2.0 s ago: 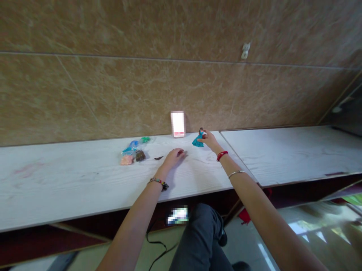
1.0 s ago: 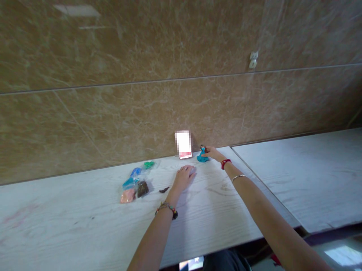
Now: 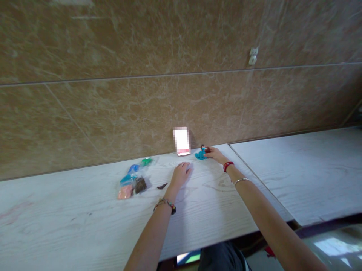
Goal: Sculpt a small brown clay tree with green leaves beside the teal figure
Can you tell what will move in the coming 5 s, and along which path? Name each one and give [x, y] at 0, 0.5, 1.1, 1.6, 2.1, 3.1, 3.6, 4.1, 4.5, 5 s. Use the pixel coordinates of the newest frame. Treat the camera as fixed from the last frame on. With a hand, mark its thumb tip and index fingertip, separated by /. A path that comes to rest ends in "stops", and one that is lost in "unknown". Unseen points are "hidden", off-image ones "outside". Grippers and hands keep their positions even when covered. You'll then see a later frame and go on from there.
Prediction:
left hand: [190, 169]/[191, 165] [190, 170]/[191, 167] [176, 181]/[177, 177] [168, 188]/[168, 175] [164, 185]/[165, 187] [168, 186]/[170, 181] stops
right hand: [203, 155]/[202, 148] [210, 164]/[210, 156] [206, 180]/[201, 178] [189, 178]/[185, 179] [170, 184]/[168, 180] [199, 151]/[204, 143] [201, 151]/[206, 142] [203, 153]/[204, 144] [201, 150]/[205, 142] [199, 148]/[207, 141]

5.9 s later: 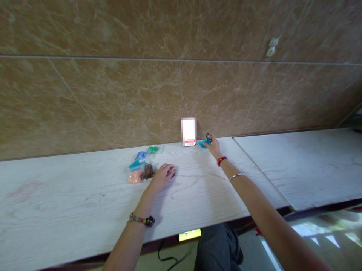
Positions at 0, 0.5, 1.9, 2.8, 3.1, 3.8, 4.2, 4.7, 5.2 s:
bag of brown clay: [148, 171] [148, 171] [148, 171] [150, 169] [154, 168] [154, 167] [162, 171] stops
small piece of brown clay: [171, 173] [172, 174] [174, 177] [177, 169] [175, 159] [177, 164] [174, 166] stops
left hand: [174, 171]/[175, 169] [174, 171]/[175, 169] [136, 166]/[138, 163] [155, 170]/[148, 171] [157, 172]/[153, 167] [154, 172]/[151, 166] [160, 175]/[161, 168] [162, 175]/[162, 169] [162, 175]/[163, 171]
right hand: [203, 143]/[208, 135] [201, 147]/[205, 140] [171, 181]/[167, 174] [172, 171]/[173, 173] [169, 160]/[170, 159] [174, 165]/[172, 163] [170, 168]/[167, 167] [169, 170]/[168, 171] [167, 173]/[169, 174]

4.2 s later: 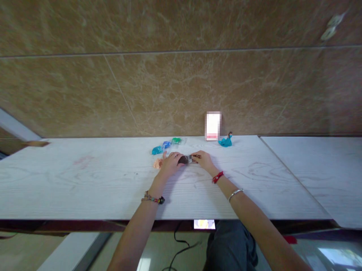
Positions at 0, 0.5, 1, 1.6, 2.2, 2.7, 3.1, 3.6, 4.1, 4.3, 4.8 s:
small piece of brown clay: [196, 157] [196, 158] [195, 158] hidden hidden [197, 154] [209, 146] [203, 152] [200, 154] [199, 154] [196, 156]
right hand: [192, 158]/[189, 157] [191, 160]/[190, 161] [189, 162]/[191, 164] [188, 157]/[189, 163] [193, 156]/[194, 160] [191, 156]/[191, 154] [206, 143]/[206, 141] [198, 153]/[196, 151] [191, 159]/[187, 159] [191, 161]/[188, 163] [194, 158]/[187, 155]

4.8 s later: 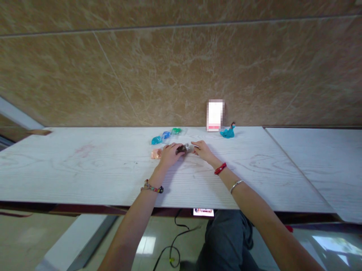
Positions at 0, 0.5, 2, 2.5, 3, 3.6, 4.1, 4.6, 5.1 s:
small piece of brown clay: [196, 147] hidden hidden hidden [219, 155] [218, 156] [217, 159] [216, 162] [216, 163]
left hand: [184, 153]/[183, 146] [182, 152]/[183, 146] [205, 153]/[206, 150] [204, 152]/[206, 149] [205, 152]/[206, 148] [205, 150]/[206, 147] stops
right hand: [194, 149]/[187, 146] [193, 149]/[187, 148] [218, 166]/[210, 158] [217, 164]/[209, 160] [219, 160]/[212, 153] [217, 162]/[210, 154] [217, 169]/[208, 162] [217, 169]/[208, 161] [216, 171]/[206, 164]

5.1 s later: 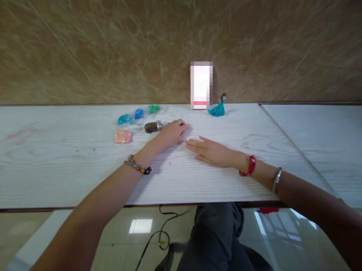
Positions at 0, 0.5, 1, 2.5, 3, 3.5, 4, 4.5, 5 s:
right hand: [199, 157]/[187, 148] [198, 154]/[188, 146] [198, 146]/[193, 142] [200, 150]/[190, 146] [198, 151]/[189, 148] [200, 149]/[191, 147] [200, 156]/[189, 154] [202, 154]/[190, 155] [202, 153]/[192, 153]

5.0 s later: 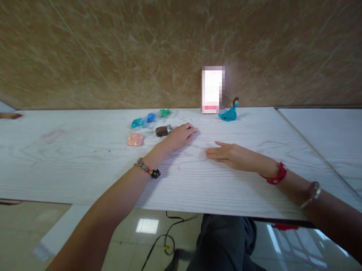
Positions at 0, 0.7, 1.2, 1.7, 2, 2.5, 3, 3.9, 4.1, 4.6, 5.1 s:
right hand: [211, 159]/[200, 158] [212, 152]/[205, 149] [211, 150]/[208, 148] [213, 148]/[207, 142] [214, 150]/[209, 145] [217, 152]/[207, 147] [214, 160]/[205, 143] [215, 154]/[209, 138] [211, 164]/[204, 143] [212, 154]/[207, 137] [213, 151]/[207, 137]

